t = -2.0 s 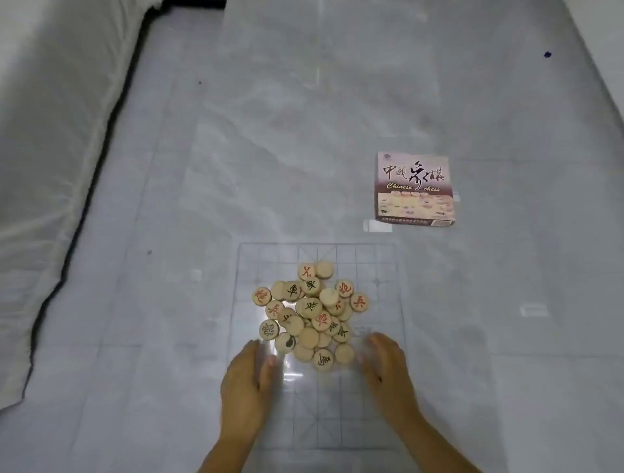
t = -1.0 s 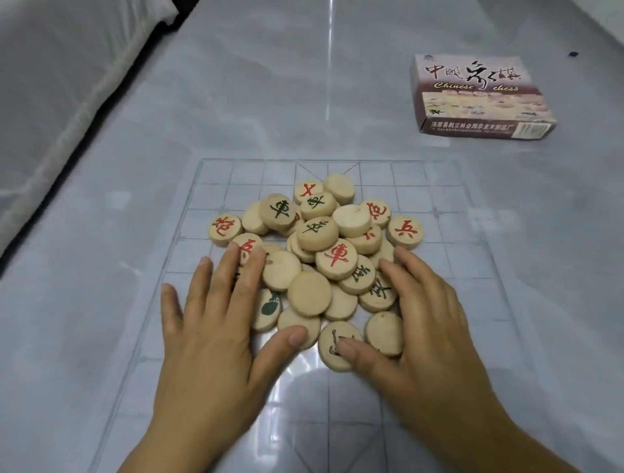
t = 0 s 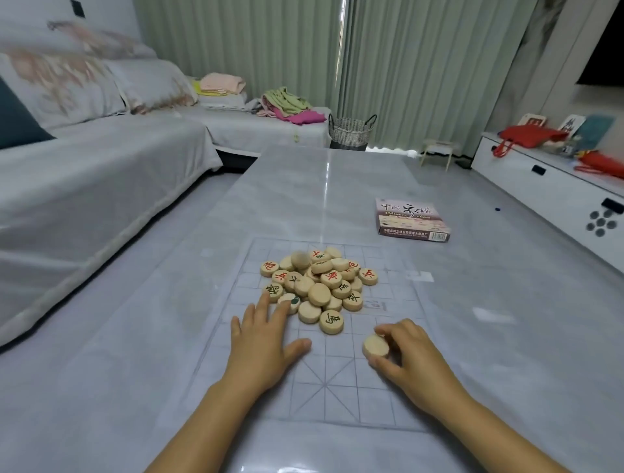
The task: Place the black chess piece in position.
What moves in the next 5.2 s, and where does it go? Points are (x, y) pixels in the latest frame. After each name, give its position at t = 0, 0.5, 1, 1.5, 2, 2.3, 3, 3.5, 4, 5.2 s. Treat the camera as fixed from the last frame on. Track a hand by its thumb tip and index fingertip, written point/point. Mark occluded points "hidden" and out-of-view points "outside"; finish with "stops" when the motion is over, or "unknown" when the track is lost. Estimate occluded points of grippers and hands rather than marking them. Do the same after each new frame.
black cannon chess piece: (375, 346) (383, 355) (382, 358) (385, 364) (385, 362) (386, 363) (381, 367) stops
black elephant chess piece: (309, 312) (312, 312) (319, 326) (334, 351) (350, 363) stops
black cannon chess piece: (319, 295) (319, 295) (319, 295) (319, 295) (324, 297) (317, 322) (326, 356) stops
black advisor chess piece: hidden hidden hidden hidden hidden (302, 292) (289, 304) (307, 337) (315, 333) hidden
red soldier chess piece: hidden hidden hidden hidden hidden hidden (298, 292) (378, 319) (379, 338) (381, 341)
left hand: (308, 333)/(289, 295) (311, 340)/(312, 316) (319, 345)/(308, 346) (326, 328)/(337, 326) (314, 312)/(329, 289) (317, 308)/(320, 308) (298, 308)/(289, 283) (314, 331)/(306, 329) (311, 318)/(315, 313) (340, 339)/(351, 312)
right hand: (365, 349)/(368, 325) (371, 358)/(371, 329) (386, 341)/(389, 359) (378, 385)/(369, 346) (383, 380)/(370, 344) (382, 379)/(371, 343) (307, 294)/(299, 278) (371, 323)/(369, 307) (376, 325)/(371, 314) (351, 289)/(353, 270)

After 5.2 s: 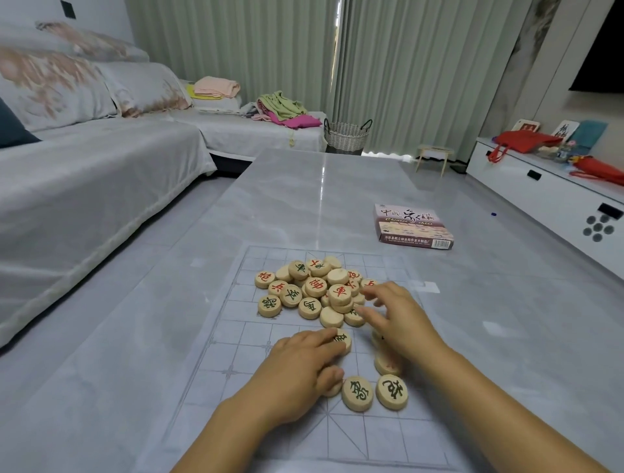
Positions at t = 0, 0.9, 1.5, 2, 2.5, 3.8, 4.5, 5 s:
red soldier chess piece: (388, 362) (388, 362) (388, 362) (388, 362) (388, 362) (395, 373) hidden hidden
black soldier chess piece: hidden (344, 303) (345, 315) stops
left hand: (343, 360)/(355, 330) (343, 366)/(353, 330) (345, 371)/(352, 337) (306, 338)/(304, 323) (307, 344)/(305, 334) (354, 382)/(356, 336) (347, 374)/(345, 329) (341, 370)/(339, 324)
right hand: (354, 303)/(355, 282) (335, 302)/(345, 285) (360, 316)/(364, 297) (315, 320)/(326, 305) (400, 322)/(407, 310) (386, 377)/(376, 349) (403, 306)/(401, 291) (351, 265)/(362, 276)

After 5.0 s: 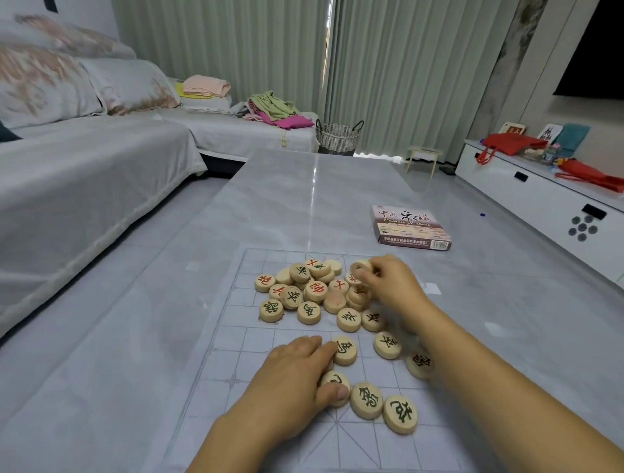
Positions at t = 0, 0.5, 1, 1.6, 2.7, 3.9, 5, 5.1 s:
black cannon chess piece: (400, 413) (400, 413) (400, 413) (400, 413) (310, 386) (305, 382) stops
black elephant chess piece: (367, 400) (367, 400) (367, 400) (367, 400) (280, 380) hidden hidden hidden
black cannon chess piece: (335, 386) (335, 386) (335, 386) (333, 400) (264, 427) hidden (241, 371) (241, 371)
black horse chess piece: (343, 350) (343, 350) (343, 350) (327, 365) hidden hidden hidden hidden
black elephant chess piece: (420, 364) (420, 364) (420, 364) (420, 364) (325, 347) (316, 333) stops
black soldier chess piece: (349, 319) (349, 319) (349, 319) (323, 325) (302, 326) stops
black soldier chess piece: (372, 320) (372, 320) (372, 320) (340, 343) (301, 356) stops
black soldier chess piece: (361, 270) (411, 307) (395, 305) (363, 335) (322, 314) stops
black chariot chess piece: hidden hidden hidden hidden hidden hidden (320, 251) (336, 250)
left hand: (349, 376)/(345, 328) (353, 378)/(347, 328) (346, 372)/(341, 323) (336, 368)/(324, 314) (327, 419)/(303, 325) (322, 398)/(299, 317) (308, 362)/(292, 306) (305, 360)/(291, 307)
right hand: (354, 268)/(364, 278) (423, 293)/(410, 293) (386, 301)/(393, 291) (396, 320)/(396, 307) (330, 315)/(325, 302) (305, 282)/(316, 263) (318, 264)/(327, 251) (340, 271)/(339, 253)

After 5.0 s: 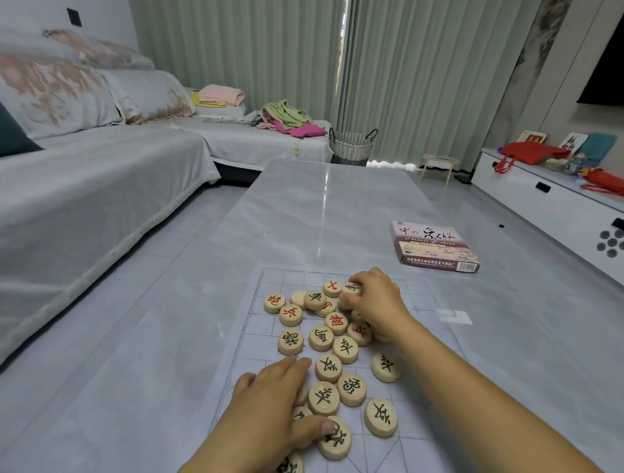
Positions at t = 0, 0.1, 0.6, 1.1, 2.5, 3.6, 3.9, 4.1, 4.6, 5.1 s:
black chariot chess piece: (352, 290) (377, 297) (392, 432) stops
black chariot chess piece: (315, 299) (315, 299) (315, 299) (334, 289) (393, 395) stops
red soldier chess piece: hidden hidden (387, 325) hidden hidden (385, 324) (413, 340) (413, 367) stops
left hand: (336, 411)/(316, 341) (332, 406)/(314, 342) (326, 389)/(317, 338) (324, 400)/(314, 342) (320, 412)/(296, 330) (315, 409)/(298, 333) stops
right hand: (341, 290)/(349, 275) (366, 300)/(364, 280) (385, 356)/(379, 333) (321, 291)/(327, 273) (371, 327)/(369, 320) (381, 321)/(384, 302) (406, 340)/(404, 317) (403, 375)/(401, 344) (374, 323)/(372, 313) (377, 305)/(376, 305)

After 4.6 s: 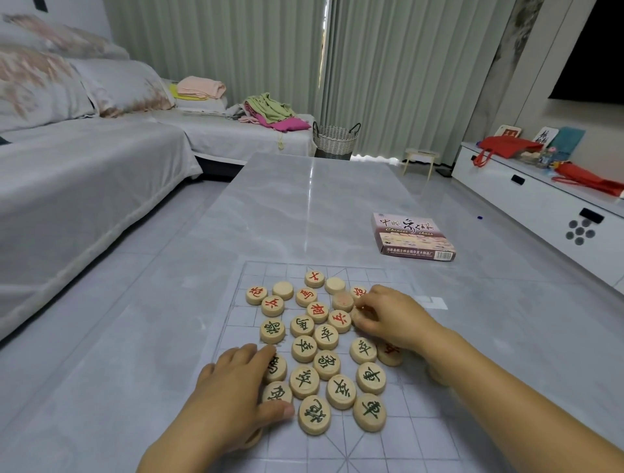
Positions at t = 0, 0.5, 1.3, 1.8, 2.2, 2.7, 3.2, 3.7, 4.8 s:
red soldier chess piece: (431, 361) (431, 361) (431, 361) (431, 361) (431, 361) (431, 361) (431, 361) hidden (462, 375)
black advisor chess piece: (363, 317) (368, 321) (367, 322) (358, 313) (252, 356) hidden hidden hidden hidden
red elephant chess piece: (335, 285) (335, 285) (335, 285) (335, 285) (335, 285) (345, 265) (380, 318) hidden (377, 322)
left hand: (298, 393)/(278, 328) (299, 393)/(279, 327) (301, 391)/(278, 324) (262, 369)/(248, 319) (255, 360)/(254, 310) (269, 361)/(274, 333) (278, 361)/(288, 330) (283, 369)/(284, 328) (327, 441)/(286, 326)
right hand: (353, 310)/(352, 302) (356, 293)/(356, 294) (340, 273)/(343, 266) (349, 315)/(354, 300) (241, 339)/(248, 315) (335, 270)/(339, 255) (372, 330)/(370, 304) (273, 282)/(280, 284) (431, 352)/(438, 316)

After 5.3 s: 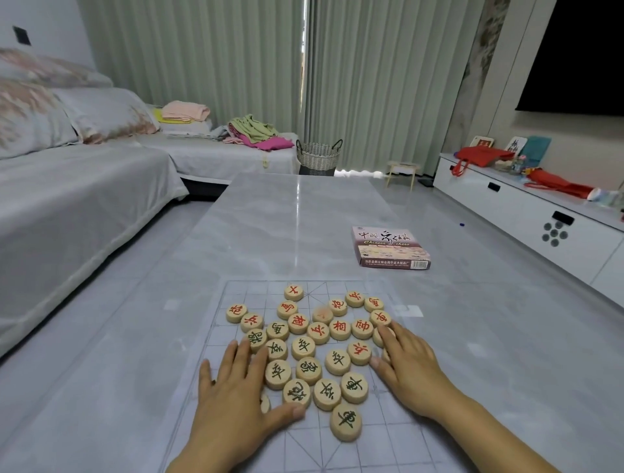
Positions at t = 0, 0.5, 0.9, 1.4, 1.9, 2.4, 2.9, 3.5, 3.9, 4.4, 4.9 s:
black cannon chess piece: (296, 393) (295, 393) (306, 381) (310, 352) stops
black elephant chess piece: (255, 411) (254, 407) (269, 388) (282, 358) stops
black cannon chess piece: hidden (228, 426) (234, 412) (241, 396) (246, 383) (254, 365) (254, 364) (255, 365) (256, 366) (250, 371) (251, 369)
black horse chess piece: (253, 380) (248, 378) (271, 363) (280, 338) stops
red chariot chess piece: (389, 345) (377, 337) (380, 327) (381, 310) stops
black elephant chess piece: (308, 369) (306, 369) (316, 349) (319, 322) (320, 322) (320, 322) (320, 322) (320, 322) (320, 322) (320, 322) hidden
black soldier chess piece: (327, 393) (325, 392) (329, 369) (328, 340) stops
black soldier chess piece: (276, 349) (273, 350) (278, 341) (287, 318) (287, 319) (287, 319) (287, 319) (287, 319) (287, 319) (287, 319) hidden
black soldier chess piece: (278, 374) (276, 372) (294, 357) (302, 331) stops
black soldier chess piece: (303, 346) (300, 346) (300, 333) (304, 309) (305, 309) (305, 309) (305, 309) (305, 309) (305, 309) (305, 309) hidden
black soldier chess piece: (337, 362) (335, 360) (340, 351) (340, 326) (342, 326) (342, 326) (342, 326) (342, 326) (342, 326) (342, 326) hidden
black chariot chess piece: (346, 421) (346, 421) (341, 394) (342, 366) stops
black chariot chess piece: (354, 387) (353, 386) (355, 375) (359, 351) (360, 353) (361, 352) (361, 353) (361, 353) (361, 353) (360, 350) hidden
black general chess piece: (255, 338) (252, 339) (264, 327) (271, 307) stops
black horse chess piece: (277, 330) (275, 330) (283, 317) (289, 300) (290, 300) (290, 300) (290, 300) (290, 300) (290, 300) (290, 300) hidden
red soldier chess piece: (360, 352) (357, 349) (359, 341) (361, 331) (363, 323) (363, 323) (363, 323) (363, 323) (363, 323) hidden hidden
black advisor chess piece: hidden (236, 355) (254, 345) (266, 321) stops
red elephant chess piece: (339, 329) (336, 328) (343, 327) (345, 309) (346, 310) (346, 310) (346, 310) (346, 310) (346, 310) (346, 310) hidden
red general chess piece: (362, 328) (358, 327) (359, 319) (361, 303) stops
left hand: (305, 410)/(267, 330) (278, 452)/(239, 344) (299, 394)/(263, 326) (317, 353)/(272, 309) (259, 389)/(238, 349) (261, 362)/(246, 338) (259, 361)/(251, 344) (259, 366)/(253, 347) (263, 365)/(255, 342) (254, 361)/(255, 333) (264, 369)/(256, 335)
right hand: (383, 358)/(378, 315) (367, 387)/(367, 328) (342, 401)/(342, 334) (344, 366)/(344, 310) (375, 342)/(363, 320) (368, 351)/(354, 340) (369, 348)/(357, 335) (368, 350)/(357, 338) (369, 349)/(357, 337) (344, 349)/(336, 337) (266, 303)/(265, 286)

